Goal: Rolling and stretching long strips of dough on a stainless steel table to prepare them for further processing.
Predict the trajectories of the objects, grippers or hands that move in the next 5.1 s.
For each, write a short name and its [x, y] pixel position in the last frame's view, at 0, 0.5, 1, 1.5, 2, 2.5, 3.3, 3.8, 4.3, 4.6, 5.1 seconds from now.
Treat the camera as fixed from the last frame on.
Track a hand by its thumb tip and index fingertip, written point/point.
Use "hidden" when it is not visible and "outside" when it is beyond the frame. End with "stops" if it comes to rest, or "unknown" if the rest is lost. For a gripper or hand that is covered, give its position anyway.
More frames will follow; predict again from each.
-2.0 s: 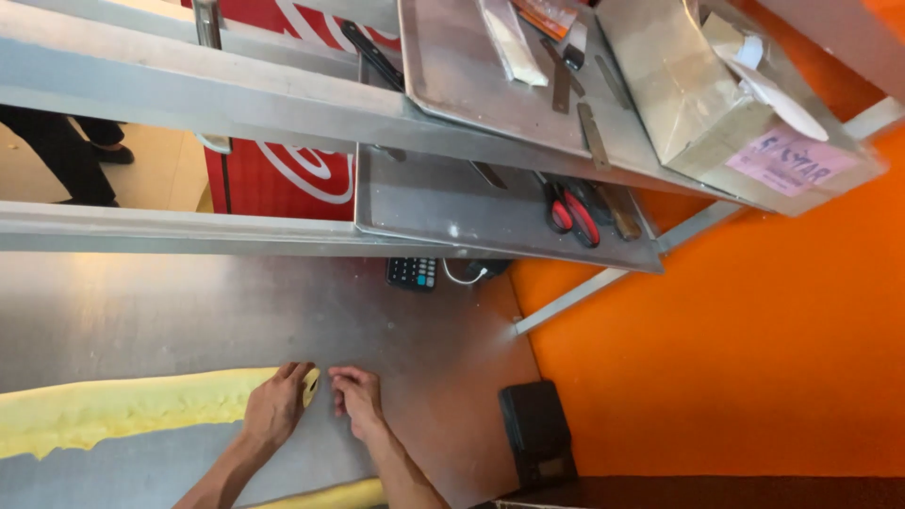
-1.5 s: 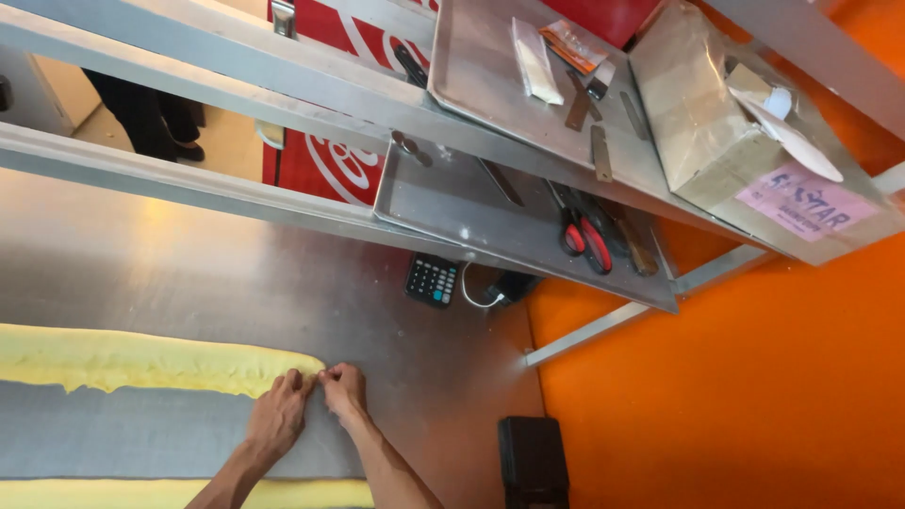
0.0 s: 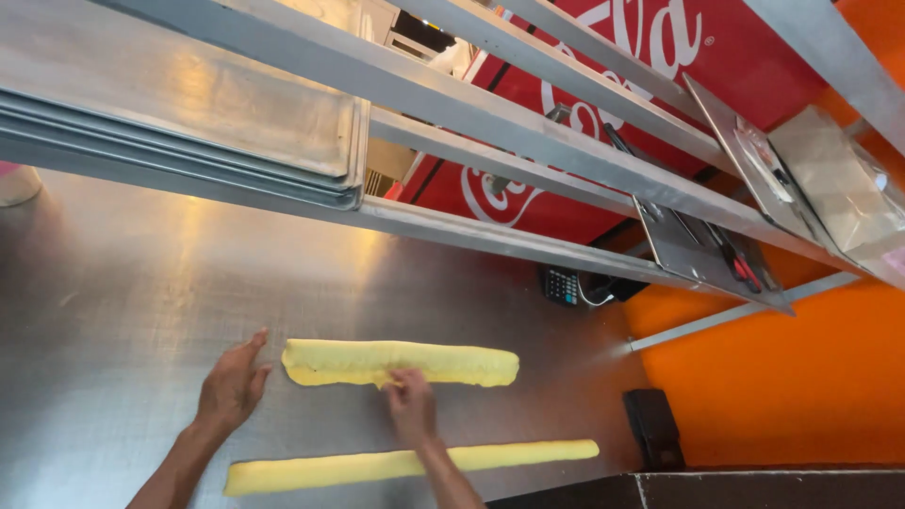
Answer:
rolled yellow dough strip: [399, 361] [397, 365] [392, 363] [405, 356] [390, 357] [395, 357] [387, 359] [412, 358] [406, 359] [404, 357] [418, 357]
left hand: [269, 373]/[270, 338] [278, 362]/[282, 360] [273, 361]/[278, 342] [284, 382]/[292, 372] [279, 378]/[282, 362] [286, 370]/[287, 361] [267, 373]/[278, 339] [309, 355]/[323, 342] [319, 343]/[318, 338] [303, 365]/[318, 332] [326, 364]/[327, 339]
right hand: [391, 385]/[391, 376] [293, 403]/[292, 401] [297, 398]/[297, 393] [298, 379]/[302, 383] [293, 378]/[296, 378] [298, 368]/[297, 369] [277, 370]/[284, 335] [339, 380]/[346, 371] [343, 344]/[358, 346] [340, 352]/[337, 330] [381, 375]/[381, 368]

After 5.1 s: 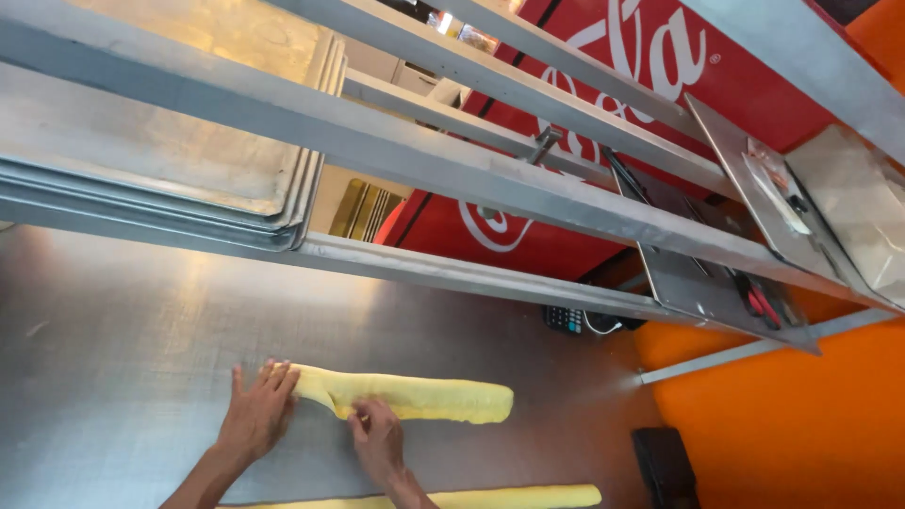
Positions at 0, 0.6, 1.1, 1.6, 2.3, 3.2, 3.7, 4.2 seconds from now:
rolled yellow dough strip: [393, 396] [374, 397] [386, 403] [383, 399] [394, 396] [376, 391] [370, 388] [383, 391]
left hand: [295, 403]/[298, 375] [320, 392]/[318, 396] [314, 397]/[324, 367] [302, 404]/[306, 375] [369, 417]/[369, 413] [346, 408]/[352, 376] [295, 400]/[297, 365] [390, 409]/[394, 407]
right hand: [350, 418]/[349, 409] [346, 404]/[347, 406] [337, 400]/[339, 372] [359, 438]/[365, 427] [382, 420]/[390, 425] [348, 416]/[351, 380] [285, 420]/[306, 377] [397, 428]/[404, 418]

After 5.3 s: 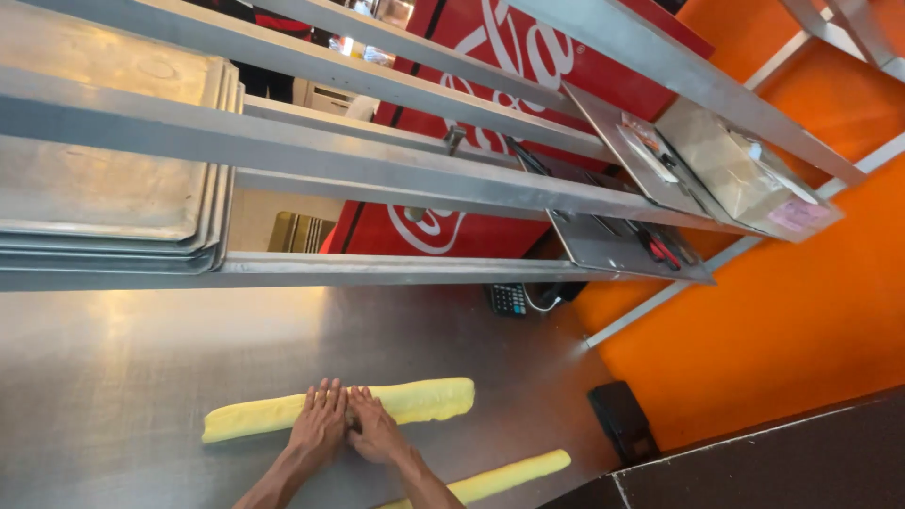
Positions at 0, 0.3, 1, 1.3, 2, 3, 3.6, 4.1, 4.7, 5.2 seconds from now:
rolled yellow dough strip: [344, 407] [342, 402] [352, 398] [337, 399] [340, 393] [337, 397] [357, 393] [335, 398] [354, 393] [363, 390]
left hand: [345, 422]/[344, 390] [362, 400]/[376, 392] [380, 383]/[382, 385] [363, 376]/[366, 382] [409, 397]/[412, 395] [399, 403]/[404, 373] [431, 393]/[432, 395] [416, 369]/[422, 367] [446, 368]/[448, 372] [464, 374]/[470, 376]
right hand: [351, 430]/[350, 390] [399, 431]/[403, 415] [412, 384]/[416, 385] [406, 380]/[410, 375] [421, 416]/[427, 403] [413, 403]/[409, 373] [456, 405]/[460, 405] [452, 372]/[465, 366] [475, 372]/[480, 375] [479, 397]/[482, 389]

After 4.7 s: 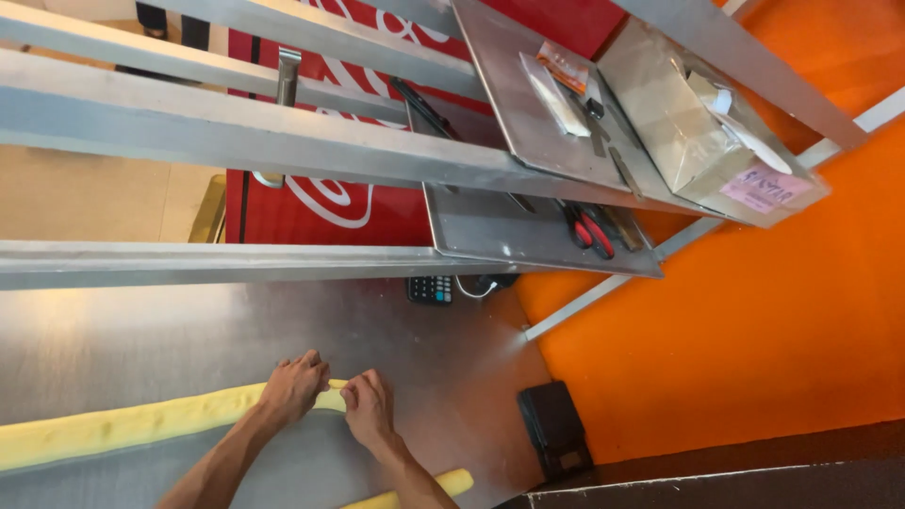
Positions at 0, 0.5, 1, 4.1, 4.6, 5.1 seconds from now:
rolled yellow dough strip: [163, 420] [188, 412] [200, 409] [104, 436] [120, 436] [101, 438]
left hand: [317, 380]/[320, 385] [340, 388]/[350, 390] [342, 382]/[350, 386] unknown
right hand: [346, 389]/[351, 393] [355, 417]/[360, 408] [369, 392]/[375, 393] [197, 422]/[195, 421] [204, 414]/[205, 419] [216, 417]/[212, 416]

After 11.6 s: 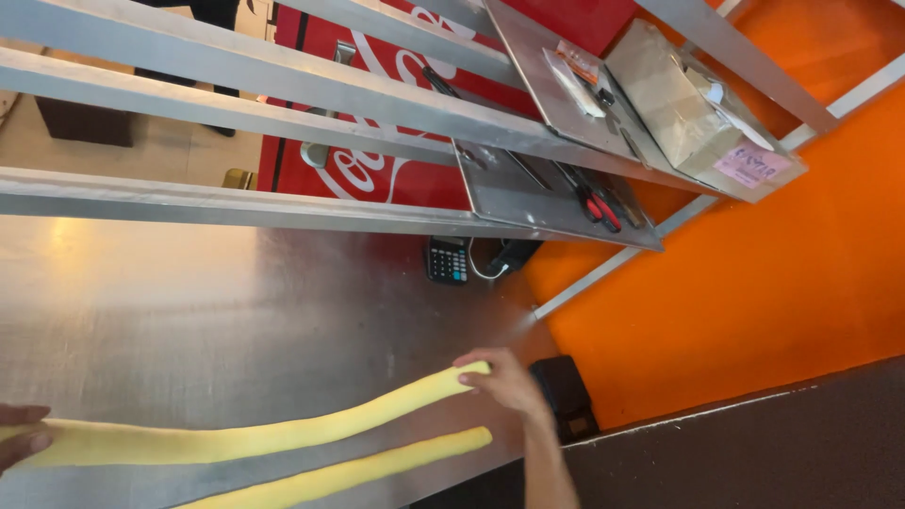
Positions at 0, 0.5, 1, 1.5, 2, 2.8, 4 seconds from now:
rolled yellow dough strip: [262, 438] [238, 428] [286, 423] [294, 419] [313, 418] [281, 420] [295, 420]
right hand: [456, 375]/[453, 367] [497, 377]/[496, 366] [485, 394]/[488, 384] [469, 376]/[472, 369] [481, 385]/[481, 374] [480, 394]/[479, 378] [477, 403]/[470, 367]

